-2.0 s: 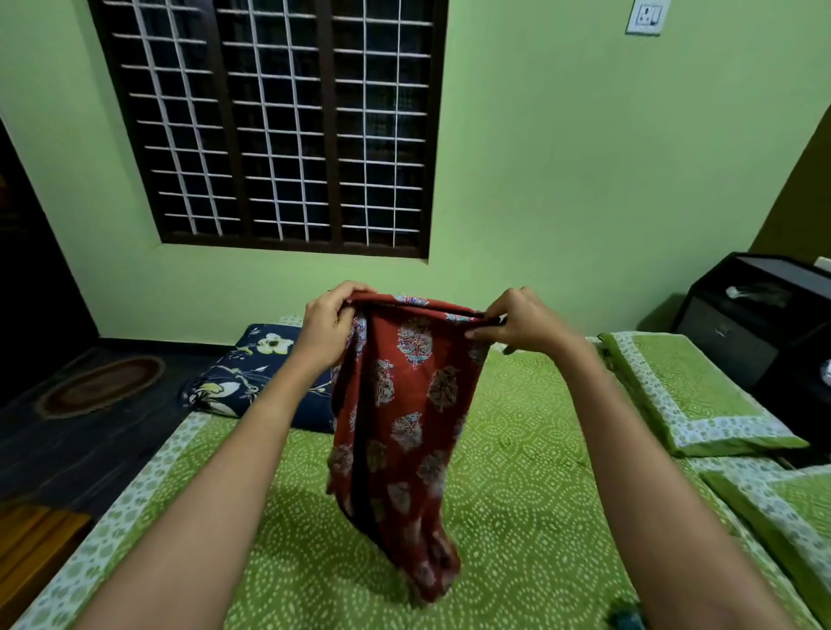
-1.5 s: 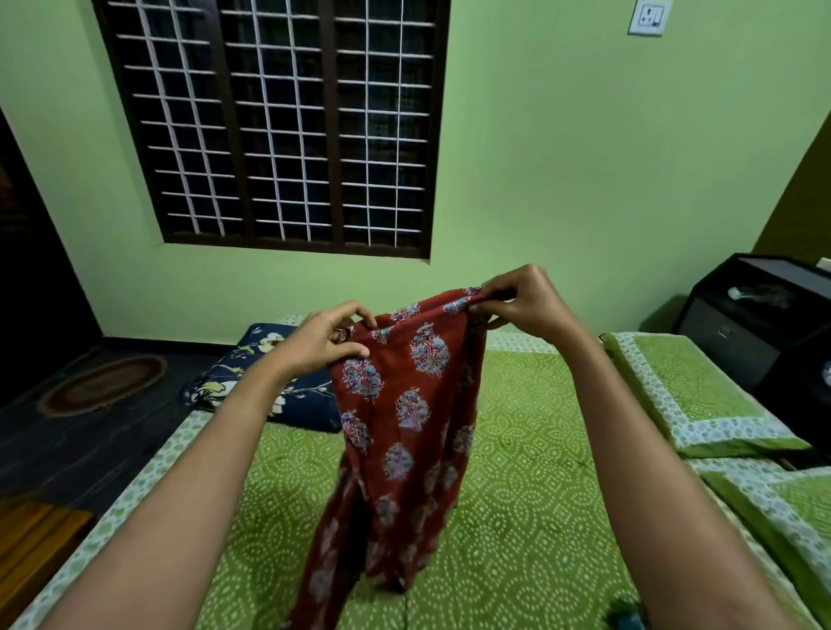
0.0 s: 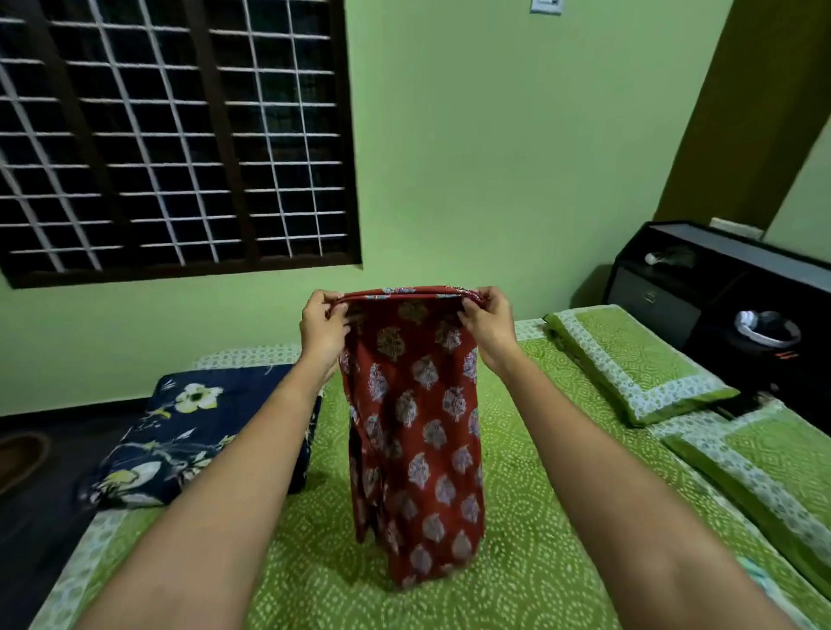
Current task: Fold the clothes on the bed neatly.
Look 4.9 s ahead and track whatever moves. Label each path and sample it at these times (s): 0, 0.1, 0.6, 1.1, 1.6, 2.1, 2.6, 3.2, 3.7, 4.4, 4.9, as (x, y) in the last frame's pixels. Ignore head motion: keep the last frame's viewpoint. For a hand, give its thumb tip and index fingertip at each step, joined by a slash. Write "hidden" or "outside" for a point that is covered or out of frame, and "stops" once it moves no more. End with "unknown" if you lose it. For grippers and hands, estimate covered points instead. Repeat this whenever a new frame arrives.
red patterned garment: (418, 429) (413, 402) (425, 492) outside outside outside outside outside outside outside outside
left hand: (340, 308)/(345, 303) (346, 303)/(349, 298) (370, 527)/(374, 519) outside outside outside (368, 620)/(352, 622) (362, 597)/(350, 598) outside outside outside
right hand: (464, 303)/(469, 298) (473, 300)/(477, 295) (497, 511)/(504, 508) outside outside outside (410, 619)/(408, 623) (421, 618)/(413, 620) outside outside outside

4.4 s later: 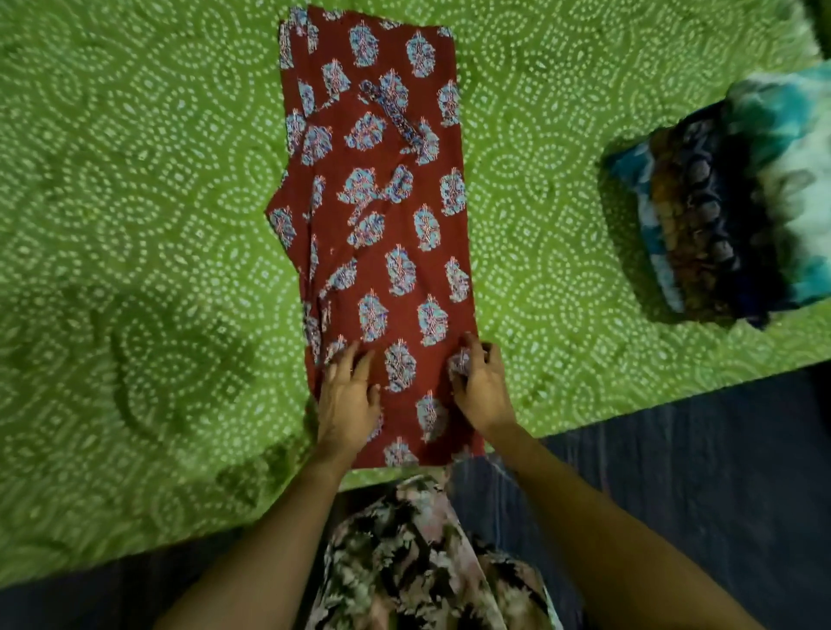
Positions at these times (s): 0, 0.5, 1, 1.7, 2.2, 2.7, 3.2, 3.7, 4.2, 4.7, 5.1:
red patterned garment: (383, 244) (383, 250) (386, 250) (373, 184) (376, 210) (387, 252) (388, 247) (393, 272) (389, 254) (403, 245) (690, 165)
left hand: (374, 380)/(367, 342) (363, 423)/(349, 422) (355, 440)/(344, 432) (358, 357)/(359, 288) (318, 372)/(358, 335) (320, 278)/(334, 242) (364, 361)/(376, 290) (354, 319)/(364, 311) (346, 275)/(327, 274) (380, 270)/(373, 263) (623, 163)/(625, 139)
right hand: (457, 377)/(471, 331) (456, 409)/(454, 402) (466, 425)/(477, 410) (425, 358)/(418, 293) (459, 357)/(415, 335) (477, 274)/(458, 258) (445, 337)/(416, 290) (480, 314)/(446, 312) (437, 235)/(447, 214) (443, 246)/(450, 244) (742, 178)/(760, 158)

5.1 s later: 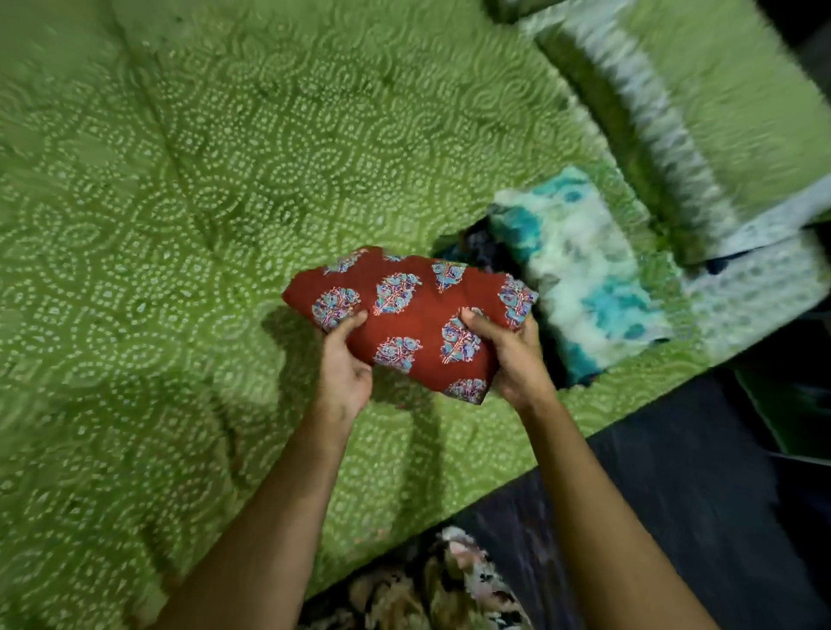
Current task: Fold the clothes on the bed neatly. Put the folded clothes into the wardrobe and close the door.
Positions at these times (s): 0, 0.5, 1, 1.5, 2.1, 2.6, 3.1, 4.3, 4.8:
red patterned garment: (413, 318) (569, 279) (560, 274) (558, 276) (567, 274) (637, 262) outside hidden hidden
white and teal tie-dye folded garment: (584, 273) hidden hidden hidden hidden (592, 373) outside hidden hidden
left hand: (371, 317)/(368, 298) (546, 283)/(515, 285) (531, 291)/(498, 287) (546, 275)/(539, 275) (578, 258)/(576, 257) (658, 257)/(642, 250) outside unknown
right hand: (458, 319)/(474, 296) (609, 314)/(613, 300) (638, 291)/(663, 272) (585, 245)/(593, 233) (597, 233)/(594, 235) (739, 196)/(684, 218) outside unknown

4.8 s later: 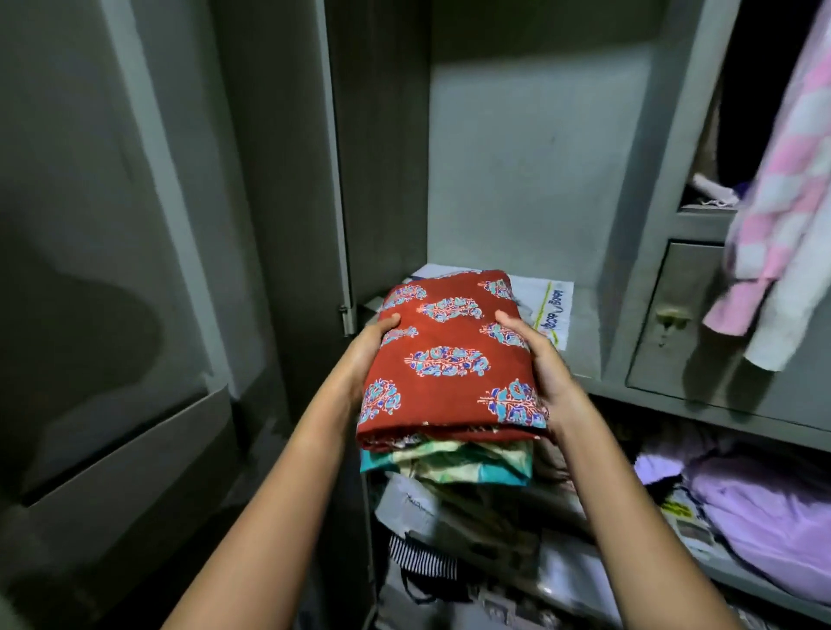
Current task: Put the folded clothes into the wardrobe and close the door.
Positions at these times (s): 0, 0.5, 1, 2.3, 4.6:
red patterned garment: (449, 353) (423, 259) (415, 268) stops
white and teal tie-dye folded garment: (448, 461) (411, 323) (409, 322) (383, 305) (383, 305)
left hand: (405, 318)/(415, 334) (409, 240)/(391, 245) (427, 255)/(417, 266) (656, 420)/(712, 439) unknown
right hand: (491, 319)/(473, 327) (440, 276)/(434, 278) (422, 276)/(434, 285) (766, 508)/(728, 477) unknown

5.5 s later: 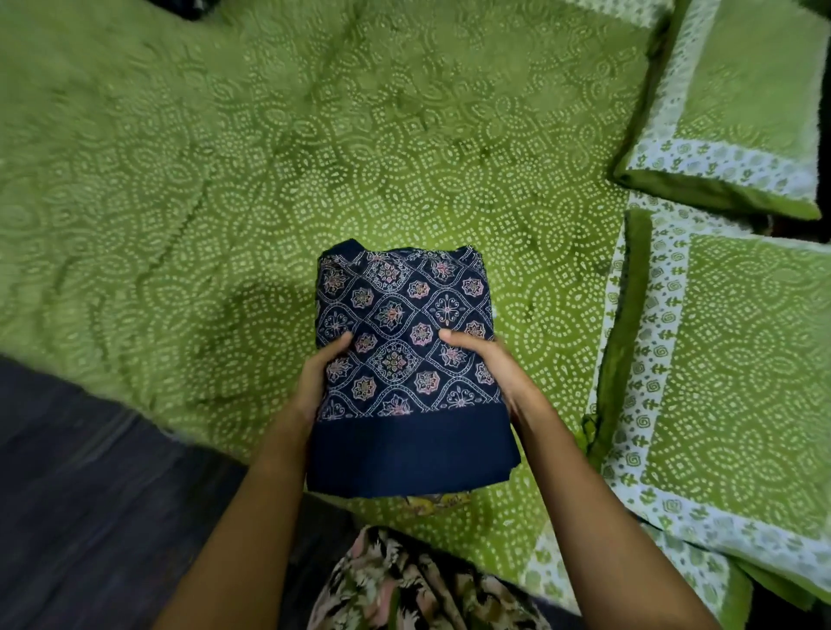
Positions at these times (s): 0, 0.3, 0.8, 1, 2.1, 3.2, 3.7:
navy patterned and yellow folded clothes stack: (406, 370) (380, 502) hidden hidden hidden hidden hidden
left hand: (360, 328)/(357, 327) (284, 497)/(301, 476) unknown
right hand: (439, 326)/(460, 317) (411, 446)/(401, 412) unknown

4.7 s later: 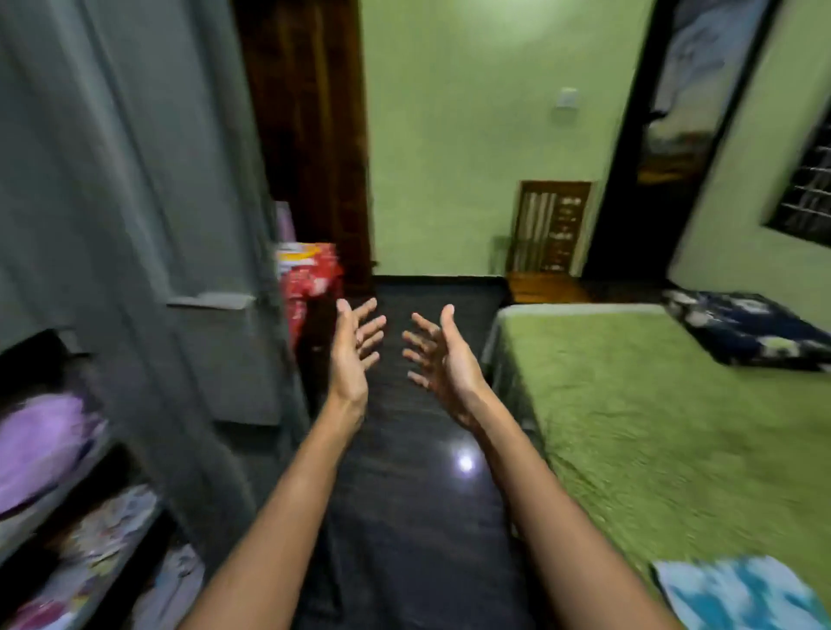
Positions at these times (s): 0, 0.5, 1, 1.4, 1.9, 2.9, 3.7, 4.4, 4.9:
light blue folded garment with white flowers: (740, 598) (740, 598) (740, 598) (746, 601) (740, 606) (697, 491) outside hidden hidden
left hand: (339, 305)/(376, 297) (788, 411)/(811, 429) (805, 512)/(811, 535) (736, 556)/(725, 561) (740, 582)/(736, 584) (669, 462)/(653, 452) outside unknown
right hand: (447, 309)/(409, 316) outside outside outside (770, 619)/(765, 626) (726, 478)/(715, 466) (105, 552)/(74, 551) unknown

